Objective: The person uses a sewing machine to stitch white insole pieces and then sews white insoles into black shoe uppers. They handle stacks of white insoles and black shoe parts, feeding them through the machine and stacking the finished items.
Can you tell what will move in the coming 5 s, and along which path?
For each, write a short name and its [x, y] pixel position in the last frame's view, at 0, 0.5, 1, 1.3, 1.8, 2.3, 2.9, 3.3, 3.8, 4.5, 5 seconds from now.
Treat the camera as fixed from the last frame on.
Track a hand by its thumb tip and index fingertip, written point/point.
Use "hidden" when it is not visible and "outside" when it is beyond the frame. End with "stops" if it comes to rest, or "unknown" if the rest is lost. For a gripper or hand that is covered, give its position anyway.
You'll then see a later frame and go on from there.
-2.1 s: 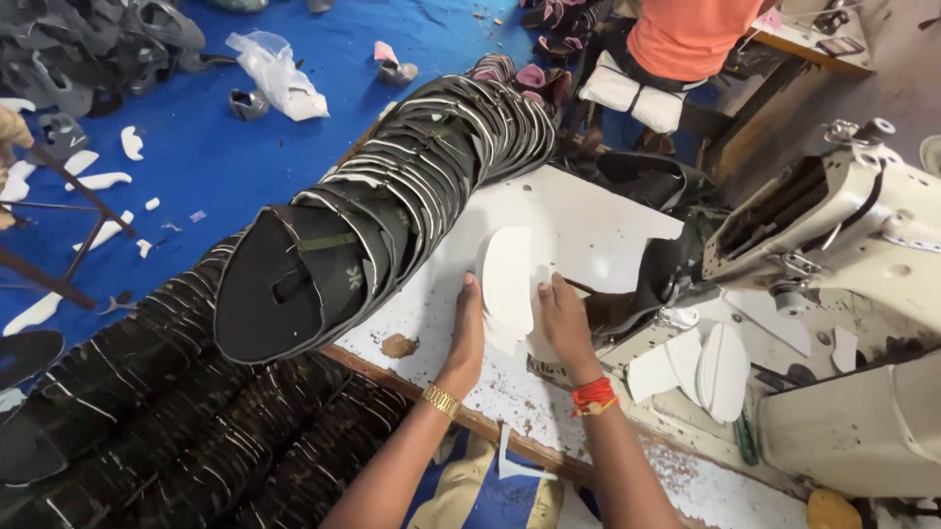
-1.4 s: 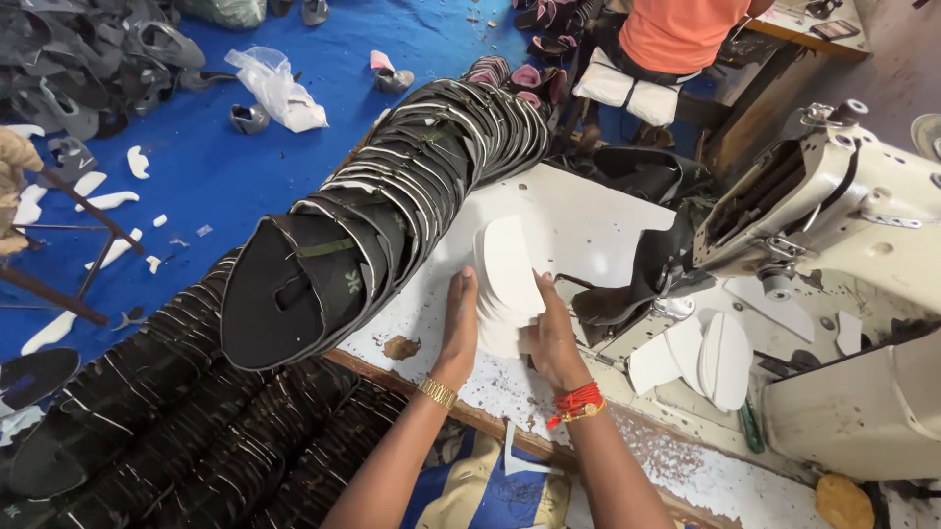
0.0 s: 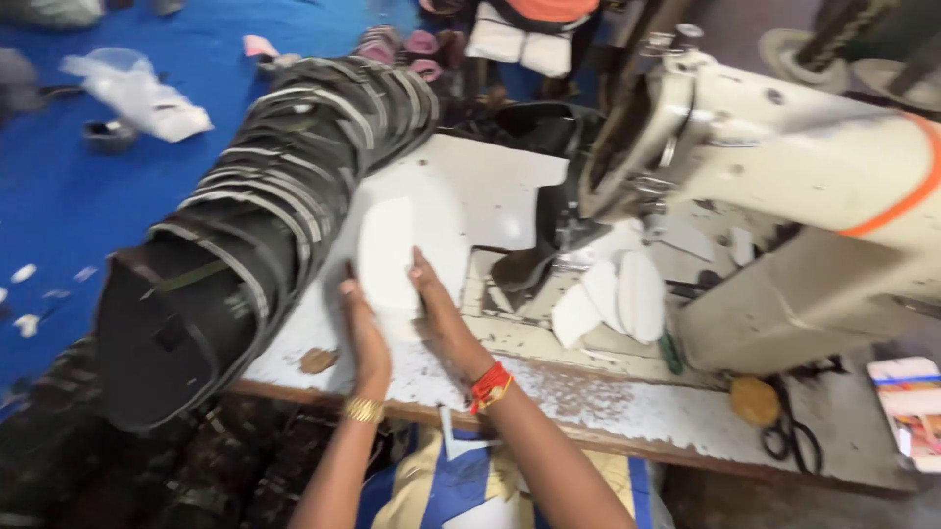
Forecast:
stack of white insole pieces: [640, 295] [645, 298] [665, 304] [537, 390] [528, 373] [521, 376] [520, 385] stops
left hand: [345, 286]/[357, 265] [337, 344]/[333, 314] [461, 425]/[465, 395] [526, 366]/[531, 335] [499, 330]/[541, 332] [494, 329]/[530, 314] [490, 333]/[524, 318] [491, 336]/[525, 322] [489, 333]/[519, 315] [492, 333]/[530, 326] [494, 336]/[512, 307]
right hand: [418, 277]/[420, 251] [645, 310]/[665, 297] [678, 328]/[681, 318] [569, 409]/[568, 392] [655, 341]/[656, 308] [626, 419]/[637, 390] [597, 301]/[629, 280] [603, 307]/[623, 284] [670, 306]/[671, 282] [585, 333]/[588, 307] [604, 313]/[629, 278]

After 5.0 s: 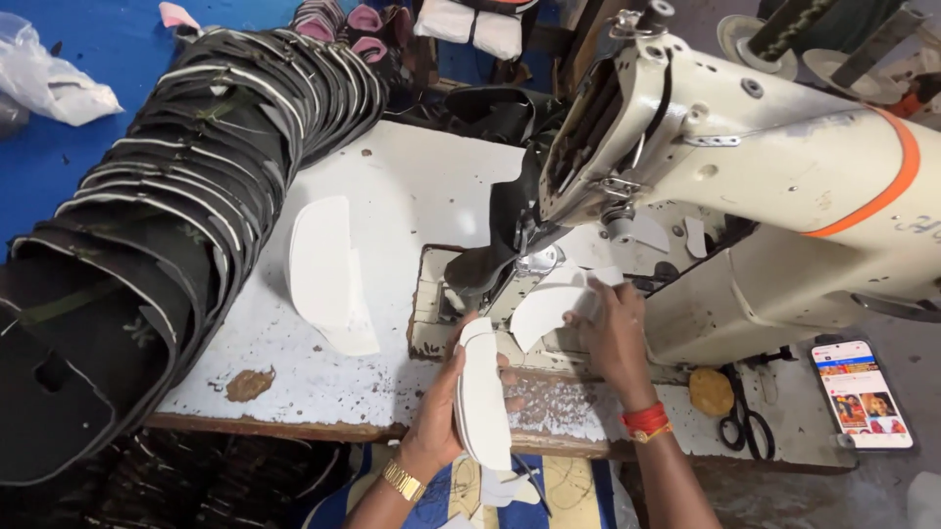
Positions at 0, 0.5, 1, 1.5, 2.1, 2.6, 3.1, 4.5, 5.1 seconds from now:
left hand: [459, 348]/[478, 314] [458, 342]/[482, 319] [453, 350]/[470, 326] [479, 364]/[490, 333] [469, 353]/[486, 329] [467, 351]/[484, 326] [468, 350]/[488, 327] [455, 354]/[476, 326] [465, 356]/[478, 324]
right hand: [571, 315]/[596, 279] [527, 438]/[527, 418] [558, 352]/[561, 330] [546, 338]/[536, 285] [566, 348]/[542, 284] [586, 354]/[572, 333] [589, 384]/[600, 378] [582, 345]/[579, 329] [546, 391]/[527, 373]

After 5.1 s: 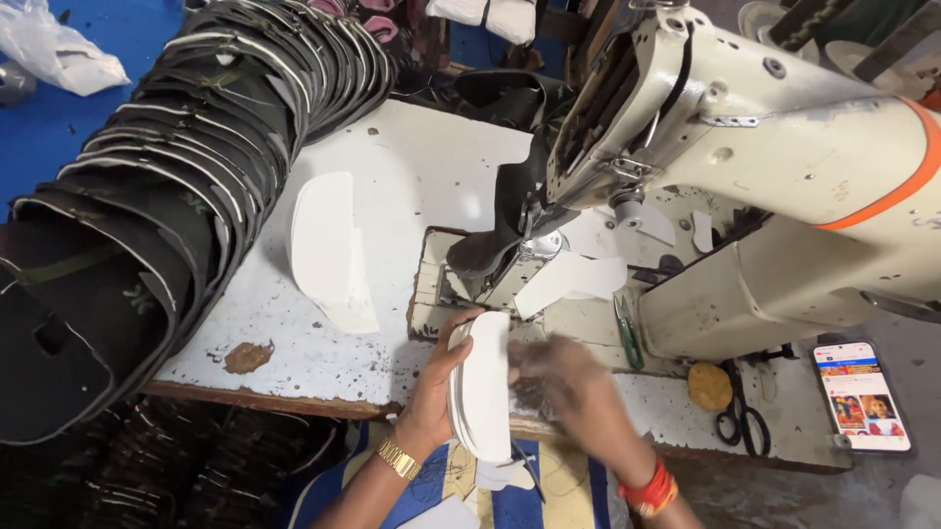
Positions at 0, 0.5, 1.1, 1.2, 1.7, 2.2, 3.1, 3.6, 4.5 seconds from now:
stack of white insole pieces: [482, 386] [484, 392] [482, 392] [482, 392] [486, 393] [503, 377] [494, 390] stops
right hand: [549, 376]/[530, 358] [576, 308]/[556, 281] [542, 393]/[524, 365] [572, 340]/[566, 304] [595, 298]/[592, 268] [558, 388]/[546, 364] [605, 307]/[603, 289] [500, 363]/[500, 340] [590, 310]/[582, 285]

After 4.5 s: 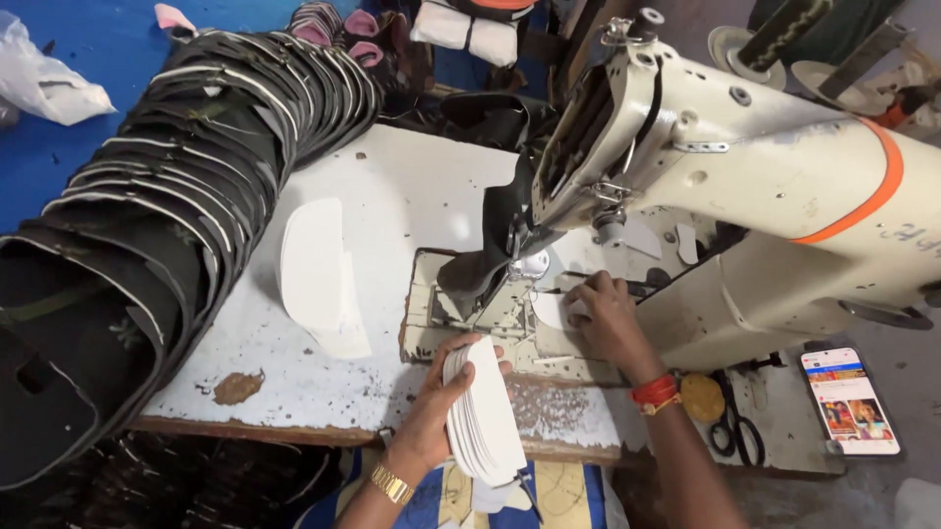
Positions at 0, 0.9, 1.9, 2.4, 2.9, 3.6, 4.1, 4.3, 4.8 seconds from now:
stack of white insole pieces: [484, 410] [483, 412] [478, 402] [495, 402] [483, 395] [474, 403] [531, 408] stops
left hand: [469, 361]/[477, 332] [469, 365]/[477, 336] [454, 354]/[471, 322] [470, 347]/[485, 324] [460, 346]/[469, 325] [472, 367]/[462, 335] [542, 432]/[527, 346] [535, 429]/[532, 361] [525, 420]/[534, 361]
right hand: [578, 320]/[568, 296] [564, 333]/[568, 290] [526, 438]/[502, 405] [633, 233]/[641, 220] [612, 254]/[622, 245] [473, 478]/[507, 400] [549, 445]/[556, 379] [548, 435]/[561, 374] [535, 427]/[572, 367]

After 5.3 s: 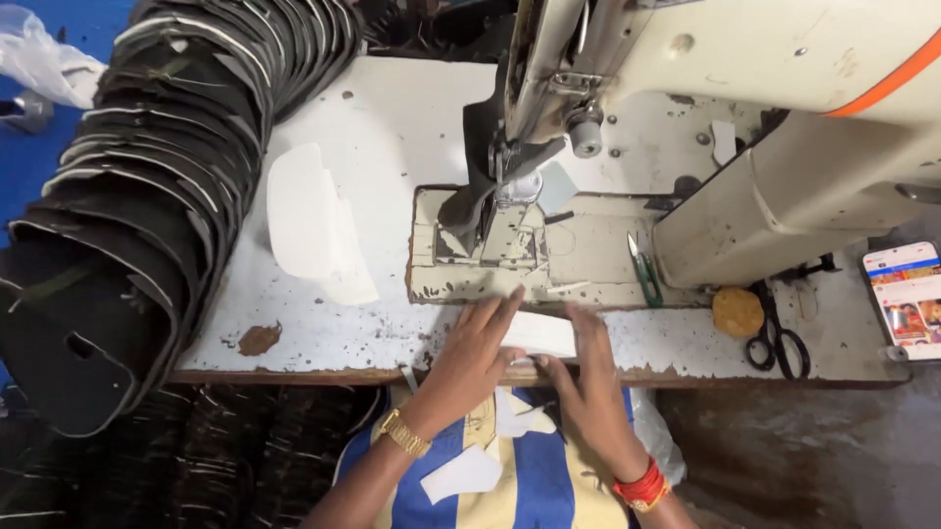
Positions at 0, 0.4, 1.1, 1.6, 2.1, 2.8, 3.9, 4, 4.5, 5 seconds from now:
stack of white insole pieces: [538, 335] [406, 438] [242, 459] [245, 458] [267, 444] [258, 470] [237, 439] [248, 449] [264, 431] [239, 465]
left hand: [519, 365]/[518, 298] [391, 470]/[380, 414] [250, 492]/[224, 491] [259, 488]/[189, 494] [297, 472]/[262, 471] [254, 491]/[230, 495] [247, 448]/[216, 461] [248, 462]/[222, 474] [261, 437]/[237, 450] [232, 472]/[209, 472]
right hand: [545, 372]/[575, 315] [430, 459]/[430, 404] [257, 456]/[255, 415] [271, 450]/[266, 411] [285, 439]/[279, 400] [275, 465]/[258, 425] [263, 440]/[261, 436] [272, 412]/[279, 392] [277, 408]/[288, 398] [262, 466]/[249, 402]

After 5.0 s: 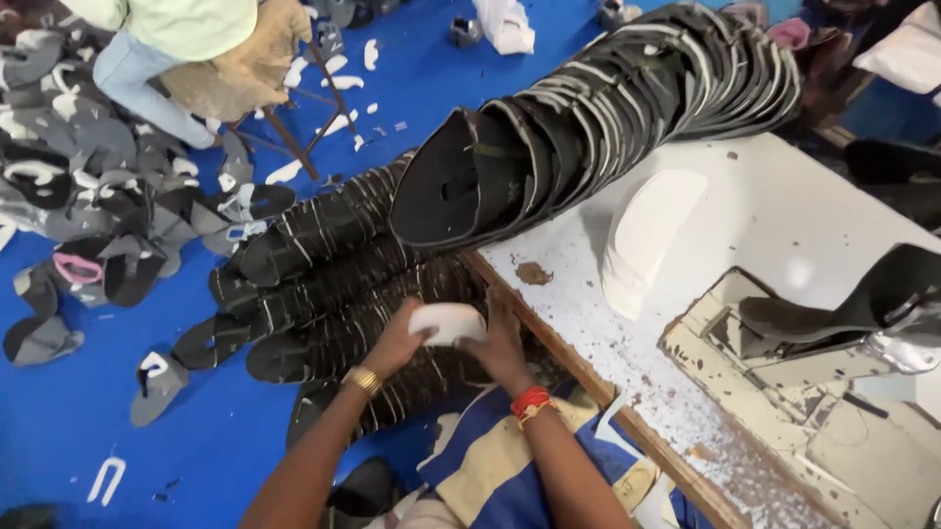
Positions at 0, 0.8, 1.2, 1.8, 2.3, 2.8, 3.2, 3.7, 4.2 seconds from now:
stack of white insole pieces: [447, 323] [490, 307] [442, 314] [441, 325] [458, 317] [476, 312] [446, 330] [455, 323] [430, 314]
left hand: [438, 324]/[427, 311] [508, 367]/[501, 352] [447, 317]/[434, 317] [425, 331]/[414, 302] [430, 329]/[421, 311] [480, 390]/[473, 358] [440, 347]/[403, 299] [447, 333]/[424, 322] [419, 320]/[396, 320]
right hand: [460, 338]/[487, 292] [495, 318]/[521, 307] [448, 368]/[454, 335] [448, 340]/[467, 318] [467, 330]/[490, 303] [486, 319]/[511, 307] [463, 343]/[470, 320] [466, 332]/[481, 308] [453, 353]/[451, 328]

